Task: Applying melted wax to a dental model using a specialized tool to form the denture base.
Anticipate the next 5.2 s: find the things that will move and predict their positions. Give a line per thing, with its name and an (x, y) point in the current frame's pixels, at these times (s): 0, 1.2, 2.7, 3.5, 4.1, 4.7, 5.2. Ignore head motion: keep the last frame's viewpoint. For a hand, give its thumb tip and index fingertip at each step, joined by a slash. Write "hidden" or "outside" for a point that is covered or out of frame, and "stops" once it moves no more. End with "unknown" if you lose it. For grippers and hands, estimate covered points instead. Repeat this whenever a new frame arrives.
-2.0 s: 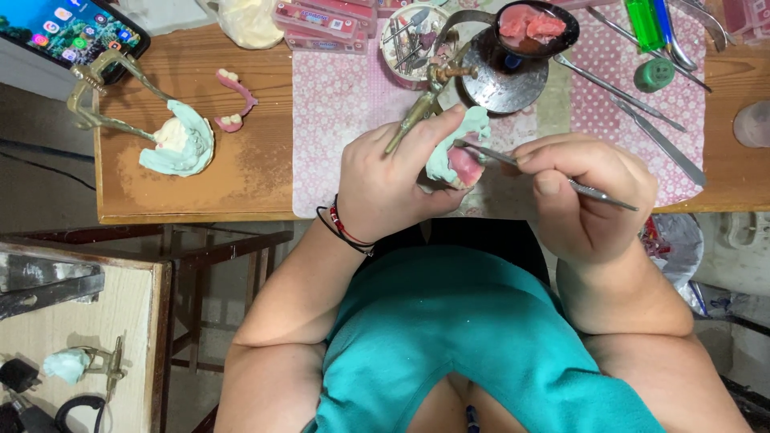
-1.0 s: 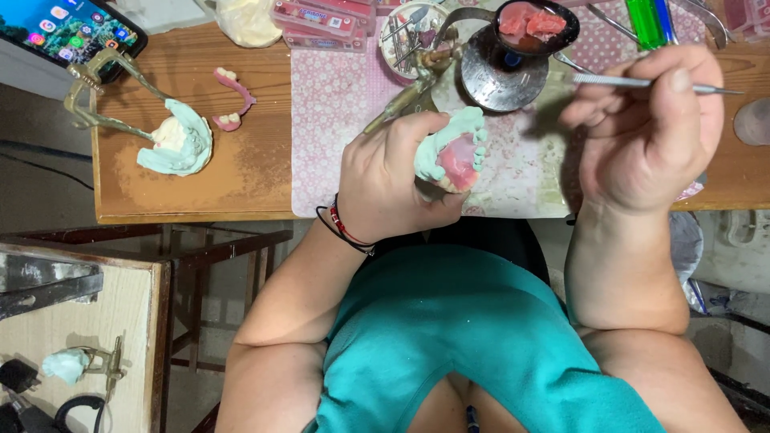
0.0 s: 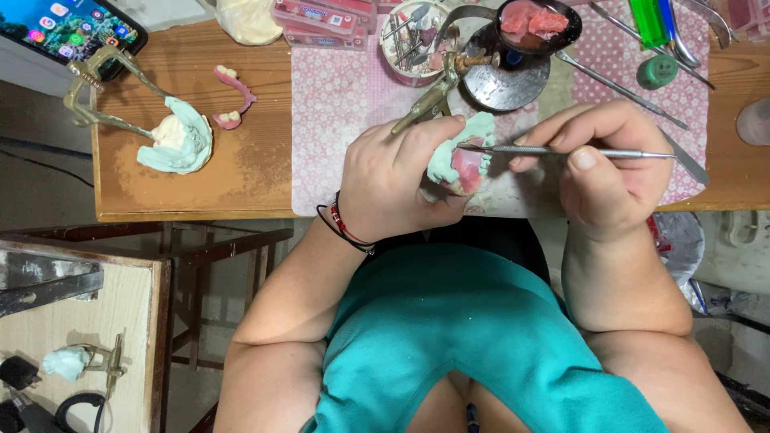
green dental model with pink wax denture on brass articulator: (462, 155) (458, 150) (439, 138) stops
double-ended metal wax spatula: (565, 152) (663, 77) (512, 169) (520, 168) (554, 152) (634, 72) (553, 150)
left hand: (460, 178)/(458, 125) (458, 181)/(445, 118) (454, 167)/(431, 100) (463, 171)/(432, 102) (456, 169)/(431, 97) (460, 169)/(440, 90) (456, 163)/(441, 87)
right hand: (576, 154)/(568, 143) (701, 68)/(665, 61) (533, 168)/(504, 161) (533, 169)/(511, 160) (574, 160)/(546, 140) (664, 56)/(628, 54) (580, 152)/(545, 142)

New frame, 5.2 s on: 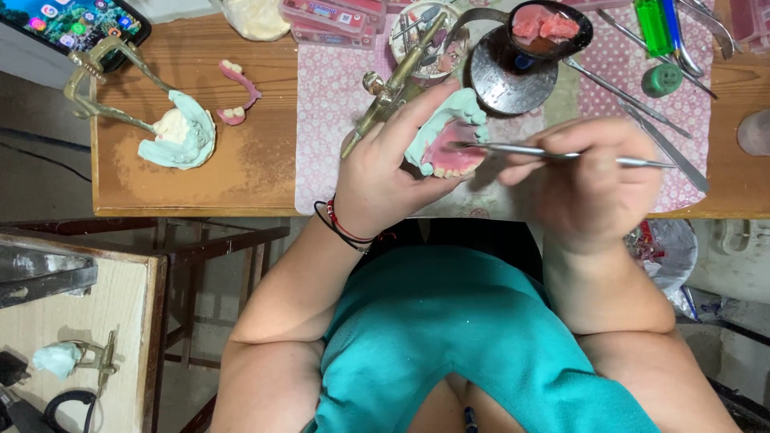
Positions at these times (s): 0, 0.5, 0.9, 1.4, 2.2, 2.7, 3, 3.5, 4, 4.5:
double-ended metal wax spatula: (563, 154) (539, 150) (537, 158) (530, 182) (654, 74) (639, 78) (610, 134) (570, 152) (563, 169) (554, 183)
left hand: (463, 164)/(451, 87) (469, 166)/(454, 90) (474, 164)/(454, 90) (474, 166)/(454, 87) (464, 170)/(437, 97) (465, 169)/(443, 92) (465, 173)/(447, 102) (455, 183)/(444, 107) stops
right hand: (591, 156)/(554, 145) (558, 142)/(530, 141) (556, 155)/(528, 147) (544, 181)/(512, 173) (683, 72)/(660, 61) (666, 63)/(639, 64) (642, 127)/(610, 121) (587, 153)/(564, 141) (576, 174)/(556, 160) (566, 184)/(544, 174)

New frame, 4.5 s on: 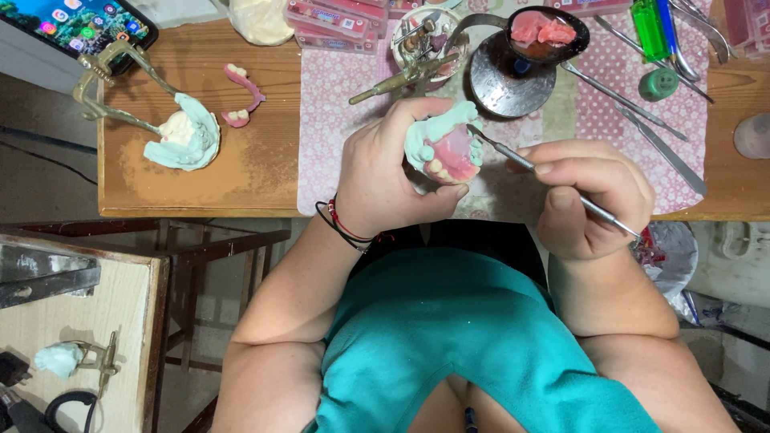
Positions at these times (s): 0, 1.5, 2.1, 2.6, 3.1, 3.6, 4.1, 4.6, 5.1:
green dental model with pink wax denture on brass articulator: (446, 144) (451, 147) (451, 146) (451, 133) (450, 126) (451, 124) (444, 120) (442, 131) (450, 147)
double-ended metal wax spatula: (553, 182) (521, 177) (531, 190) (553, 189) (487, 222) (493, 206) (665, 78) (660, 98) (560, 150)
left hand: (456, 184)/(445, 107) (459, 185)/(453, 110) (463, 188)/(450, 107) (466, 173)/(445, 100) (474, 161)/(435, 95) (457, 153)/(435, 94) (461, 164)/(436, 88) (451, 178)/(441, 91) (447, 191)/(454, 109)
right hand: (565, 182)/(543, 173) (537, 176)/(515, 168) (544, 187)/(521, 185) (593, 206)/(542, 175) (485, 263)/(474, 215) (487, 252)/(482, 203) (704, 71)/(678, 66) (690, 86)/(666, 83) (578, 146)/(554, 137)

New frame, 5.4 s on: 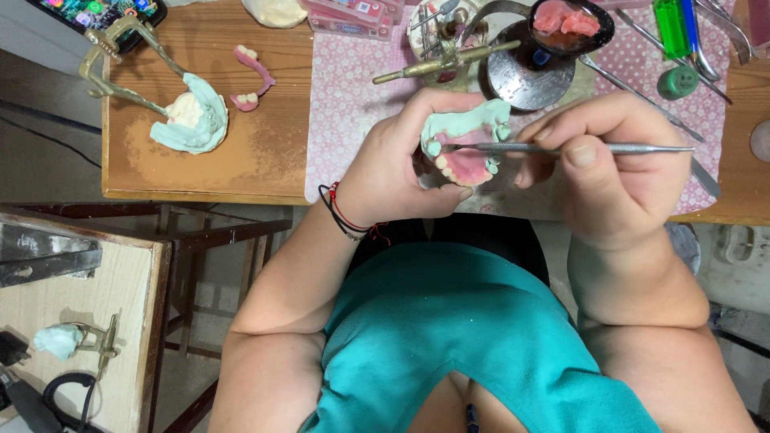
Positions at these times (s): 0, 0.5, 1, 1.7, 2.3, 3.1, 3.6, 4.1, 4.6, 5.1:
green dental model with pink wax denture on brass articulator: (466, 142) (468, 145) (468, 144) (457, 125) (459, 133) (450, 131) (453, 133) (453, 133) (446, 125) (421, 104)
double-ended metal wax spatula: (568, 148) (578, 153) (581, 158) (701, 82) (685, 85) (661, 78) (635, 130) (603, 162) (702, 87) (639, 92)
left hand: (457, 188)/(471, 103) (459, 190)/(477, 106) (453, 189)/(476, 107) (469, 175)/(454, 86) (478, 188)/(457, 88) (469, 175)/(446, 93) (474, 176)/(448, 98) (474, 171)/(450, 98) (467, 170)/(444, 92) (450, 146)/(411, 70)
right hand: (574, 146)/(551, 138) (584, 148)/(560, 144) (593, 155)/(573, 145) (758, 83)/(703, 72) (746, 88)/(691, 79) (691, 65)/(665, 68) (671, 118)/(637, 120) (619, 156)/(600, 147) (761, 70)/(721, 78) (705, 32)/(675, 69)

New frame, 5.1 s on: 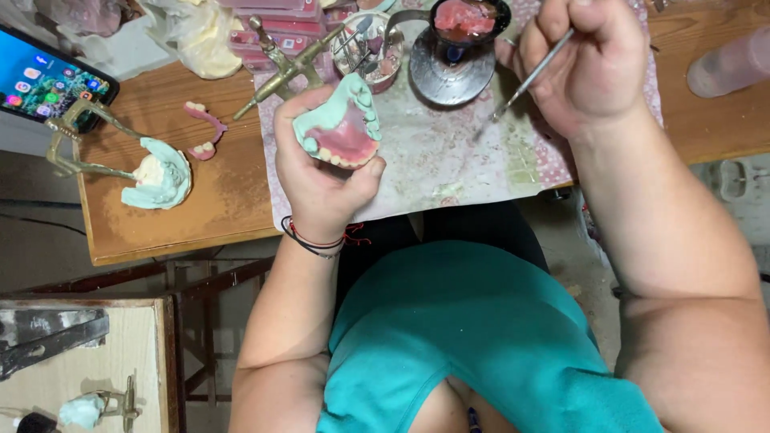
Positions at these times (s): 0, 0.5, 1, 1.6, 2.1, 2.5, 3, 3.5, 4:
green dental model with pink wax denture on brass articulator: (339, 124) (345, 131) (373, 140) (378, 146) (359, 174) (352, 177) stops
double-ended metal wax spatula: (539, 67) (576, 113) (569, 50) (557, 47) (516, 126) (463, 155) (458, 172) (460, 176) (562, 34)
round metal alcohol burner: (451, 66) (457, 98) stops
left hand: (375, 155)/(323, 95) (383, 165)/(331, 104) (400, 175)/(357, 110) (402, 179)/(361, 113) (385, 206)/(342, 148) stops
right hand: (577, 3)/(563, 40) (597, 86)/(570, 115) (593, 32)/(571, 38) (578, 31)/(561, 34) (544, 112)/(524, 115) (477, 147)/(464, 147) (464, 169)/(458, 163) (464, 176)/(458, 167) (585, 14)/(560, 24)

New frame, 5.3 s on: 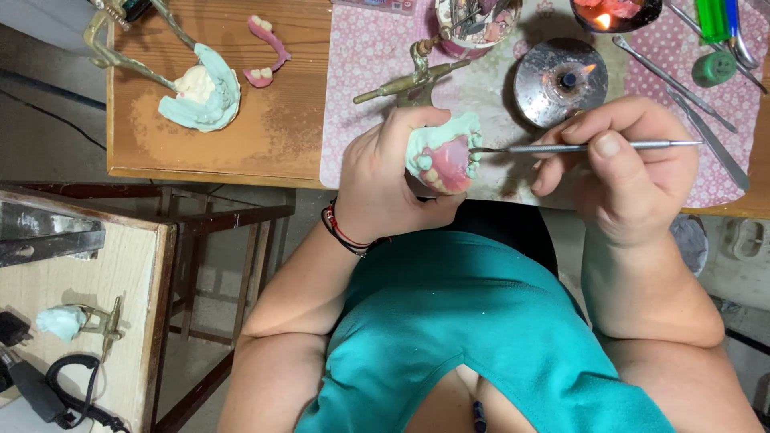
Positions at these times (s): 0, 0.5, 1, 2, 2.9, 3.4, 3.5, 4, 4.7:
double-ended metal wax spatula: (585, 147) (586, 165) (741, 37) (573, 145) (573, 172) (724, 52) (721, 53) (589, 155) (564, 194)
right hand: (598, 137)/(577, 135) (584, 162)/(570, 156) outside/(750, 26) (609, 133)/(566, 134) (587, 173)/(561, 164) outside/(709, 38) outside/(705, 37) (628, 151)/(580, 146) (582, 195)/(545, 186)

